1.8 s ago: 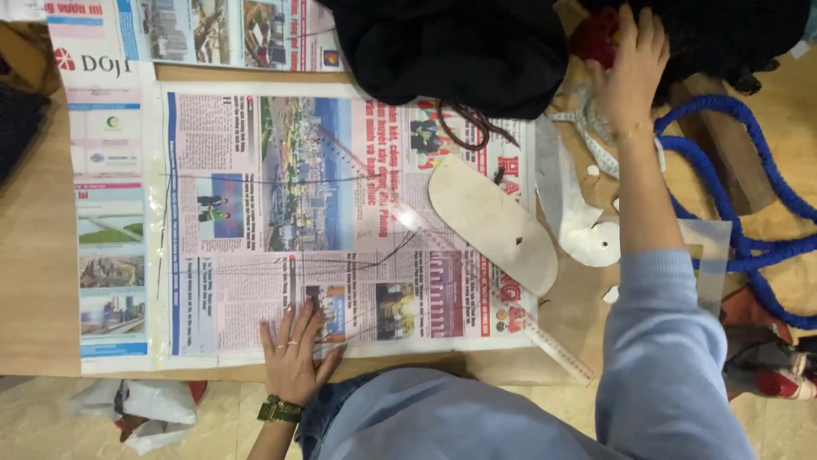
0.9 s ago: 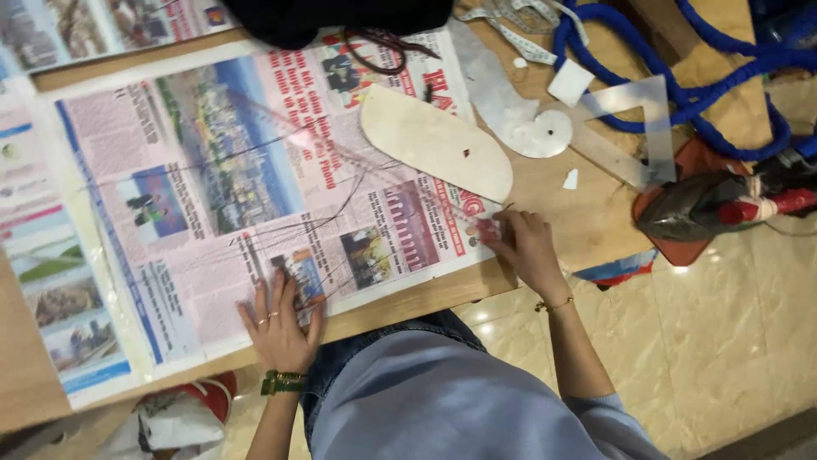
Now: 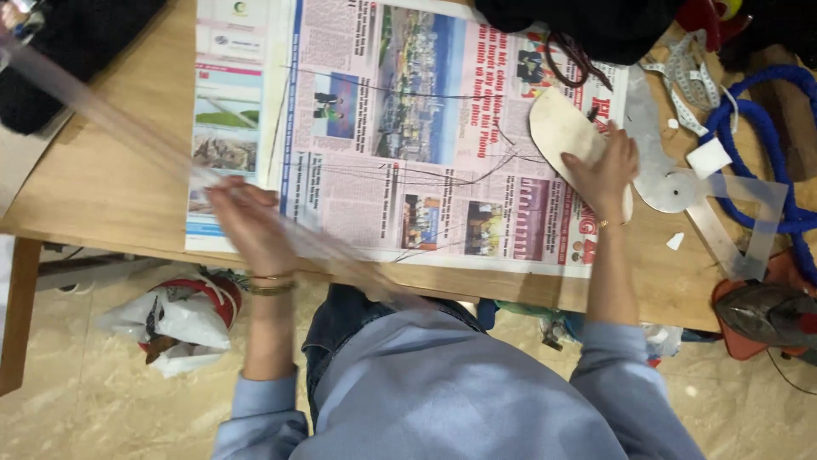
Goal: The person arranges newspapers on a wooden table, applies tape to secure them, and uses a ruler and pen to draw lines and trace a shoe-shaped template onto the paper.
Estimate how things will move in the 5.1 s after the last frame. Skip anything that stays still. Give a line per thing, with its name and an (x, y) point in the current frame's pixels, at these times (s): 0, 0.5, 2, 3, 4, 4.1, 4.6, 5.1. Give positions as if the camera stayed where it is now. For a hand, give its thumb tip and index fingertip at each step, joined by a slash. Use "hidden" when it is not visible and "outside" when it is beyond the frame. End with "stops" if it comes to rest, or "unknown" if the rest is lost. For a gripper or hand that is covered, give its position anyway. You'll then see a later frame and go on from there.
long clear plastic ruler: (211, 179) (177, 253) (182, 230) (193, 236) (183, 235) (178, 236) (183, 237) (185, 239)
cream shoe-shaped template: (577, 153) (639, 166) (577, 185) stops
black pen: hidden (585, 142) (354, 133) (331, 66) (300, 172) (298, 161) (312, 184) (310, 162)
left hand: (213, 199)/(235, 187) (176, 251)/(189, 248) (246, 224)/(230, 193) (248, 216)/(231, 186) (243, 219)/(232, 193) stops
right hand: (563, 155)/(601, 126) (660, 147)/(670, 142) (320, 130)/(324, 132) (301, 62)/(300, 64) (266, 171)/(263, 175) (265, 166)/(262, 170) (271, 189)/(271, 191) (277, 163)/(274, 161)

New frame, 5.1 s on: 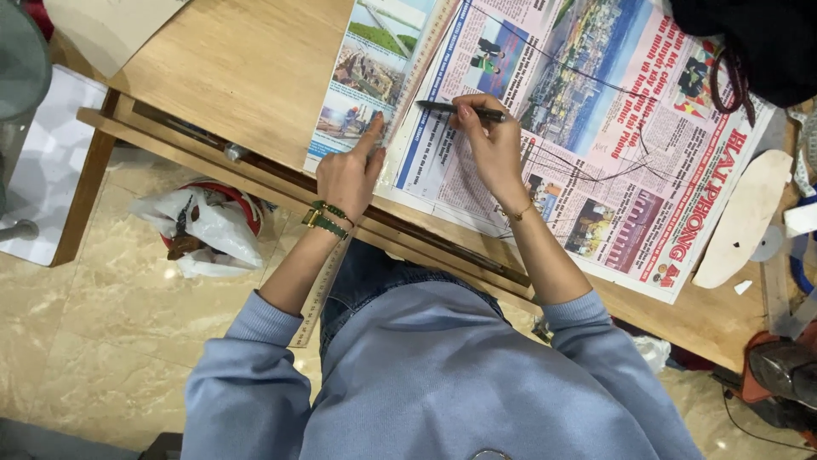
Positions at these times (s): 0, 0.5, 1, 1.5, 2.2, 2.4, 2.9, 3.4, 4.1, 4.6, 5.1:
long clear plastic ruler: (373, 166) (375, 165) (376, 164) (377, 162) (376, 162) (365, 151) (353, 132) (380, 145) (380, 159) stops
black pen: (462, 111) (425, 150) (414, 175) (421, 156) (435, 213) (522, 212) (503, 234) (547, 223) stops
left hand: (380, 152)/(379, 120) (380, 151)/(377, 120) (382, 150)/(379, 123) (382, 150)/(378, 124) (380, 150)/(377, 122) (376, 121)/(356, 83) (365, 145)/(376, 139) (367, 167)/(369, 142) (376, 195)/(367, 157) stops
right hand: (461, 107)/(454, 103) (421, 147)/(416, 145) (411, 171)/(406, 168) (409, 164)/(406, 163) (429, 216)/(421, 217) (506, 201)/(494, 190) (455, 234)/(469, 196) (495, 233)/(504, 203) (503, 239)/(501, 216) stops

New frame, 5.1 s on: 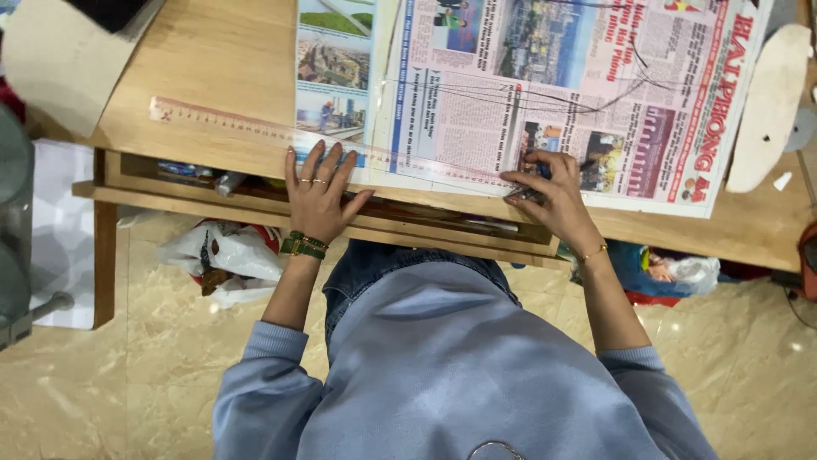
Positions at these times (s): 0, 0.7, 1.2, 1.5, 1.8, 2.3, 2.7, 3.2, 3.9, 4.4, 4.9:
long clear plastic ruler: (368, 153) (361, 152) (359, 152) (361, 155) (361, 156) (362, 156) (366, 156) (461, 131) (649, 71) stops
cream shoe-shaped template: (768, 109) (768, 109) (768, 109) (768, 109) (768, 109) (768, 109) (768, 109) (768, 109) (778, 108) (763, 109) (761, 19)
black pen: (549, 172) (555, 176) (557, 176) (538, 172) (426, 199) (407, 198) (492, 183) (544, 158) (811, 134) (793, 112) (786, 95)
wooden drawer: (319, 226) (319, 226) (319, 226) (319, 226) (319, 226) (319, 226) (319, 226) (319, 226) (319, 226) (332, 212) (352, 192)
left hand: (373, 189)/(356, 154) (373, 187)/(356, 152) (375, 189)/(357, 154) (375, 191)/(356, 156) (375, 190)/(356, 157) (373, 187)/(355, 156) (375, 187)/(356, 153) (373, 188)/(333, 144) (340, 167)/(291, 144) (316, 216)/(311, 176) (336, 208)/(354, 185)
right hand: (506, 200)/(503, 177) (510, 201)/(505, 179) (507, 203)/(506, 176) (510, 180)/(503, 163) (423, 209)/(417, 198) (394, 201)/(393, 195) (455, 188)/(457, 163) (498, 163)/(507, 155) (763, 102)/outside (755, 103)/(809, 84) outside/(815, 46)

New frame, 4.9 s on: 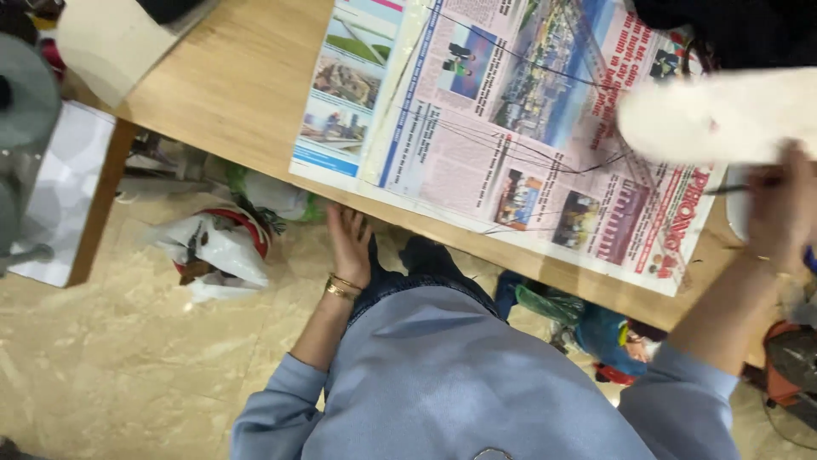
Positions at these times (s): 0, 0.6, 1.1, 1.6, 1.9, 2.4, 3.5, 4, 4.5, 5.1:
cream shoe-shaped template: (728, 118) (483, 149) (478, 147) (492, 166) (487, 79) (462, 166) (458, 187) stops
black pen: (747, 187) (568, 197) (524, 172) (480, 130) (561, 112) (545, 202) (540, 191) stops
wooden drawer: (345, 201) hidden hidden hidden hidden hidden hidden (244, 180) stops
left hand: (324, 206)/(347, 192) (364, 228)/(360, 212) (411, 238)/(416, 221) (410, 228)/(416, 216) (404, 224)/(412, 216) (413, 237)/(414, 192) (406, 245)/(404, 193) (399, 233)/(395, 210) (391, 230)/(391, 214) (393, 227)/(391, 212)
right hand: (780, 147)/(772, 148) (544, 188)/(560, 176) (484, 185)/(489, 131) (449, 142)/(452, 129) (538, 81)/(542, 101) (521, 194)/(530, 204) (517, 194)/(533, 198) stops

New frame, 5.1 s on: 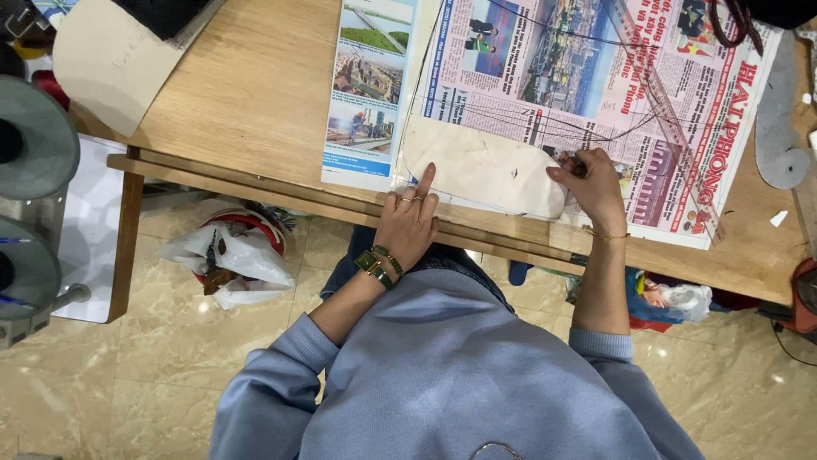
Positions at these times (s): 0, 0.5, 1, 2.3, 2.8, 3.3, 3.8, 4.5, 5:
black pen: (573, 165) (573, 163) (572, 164) (573, 163) (572, 164) (571, 164) (574, 163) (483, 195) (421, 169)
left hand: (433, 219)/(431, 205) (433, 219)/(430, 203) (433, 217)/(429, 201) (435, 217)/(429, 202) (437, 218)/(429, 203) (435, 218)/(429, 201) (444, 204)/(443, 172) (446, 151)/(448, 146) (421, 155)/(474, 155)
right hand: (550, 172)/(566, 174) (548, 171)/(566, 174) (547, 172)/(565, 175) (547, 172)/(564, 175) (547, 173)/(565, 176) (546, 173)/(564, 175) (546, 172)/(565, 169) (489, 196)/(478, 187) (411, 171)/(411, 158)

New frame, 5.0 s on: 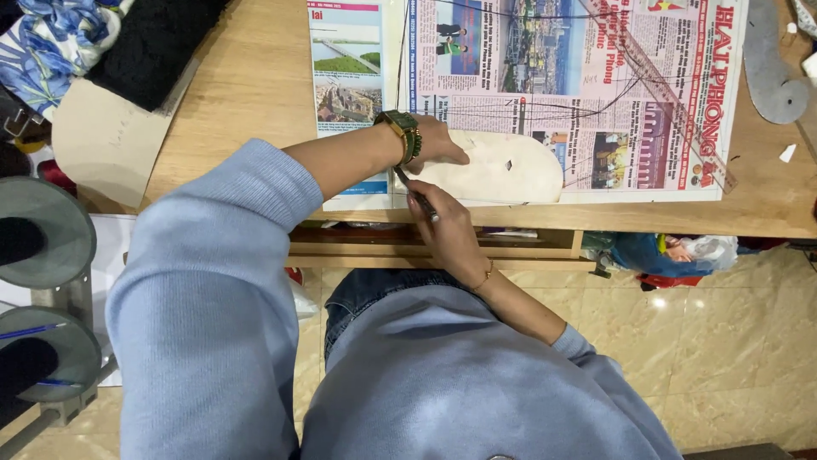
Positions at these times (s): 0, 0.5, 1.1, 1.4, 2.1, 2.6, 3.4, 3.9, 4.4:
cream shoe-shaped template: (481, 166) (483, 167) (481, 168) (482, 168) (481, 166) (481, 164) (519, 133) (606, 58) (606, 58)
black pen: (417, 194) (407, 189) (473, 218) (483, 218) (427, 203) (436, 215) (567, 119) (501, 133) (444, 137)
left hand: (416, 174)/(467, 163) (413, 174)/(465, 165) (412, 176)/(463, 166) (411, 175)/(462, 166) (412, 173)/(462, 165) (423, 173)/(463, 161) (359, 172)/(349, 155) (386, 169)/(328, 152) (398, 184)/(330, 174)
right hand: (408, 198)/(406, 185) (401, 194)/(399, 182) (470, 222)/(466, 214) (481, 219)/(476, 212) (424, 208)/(418, 201) (430, 213)/(427, 209) (547, 120)/(550, 128) (521, 107)/(477, 121) (417, 149)/(426, 146)

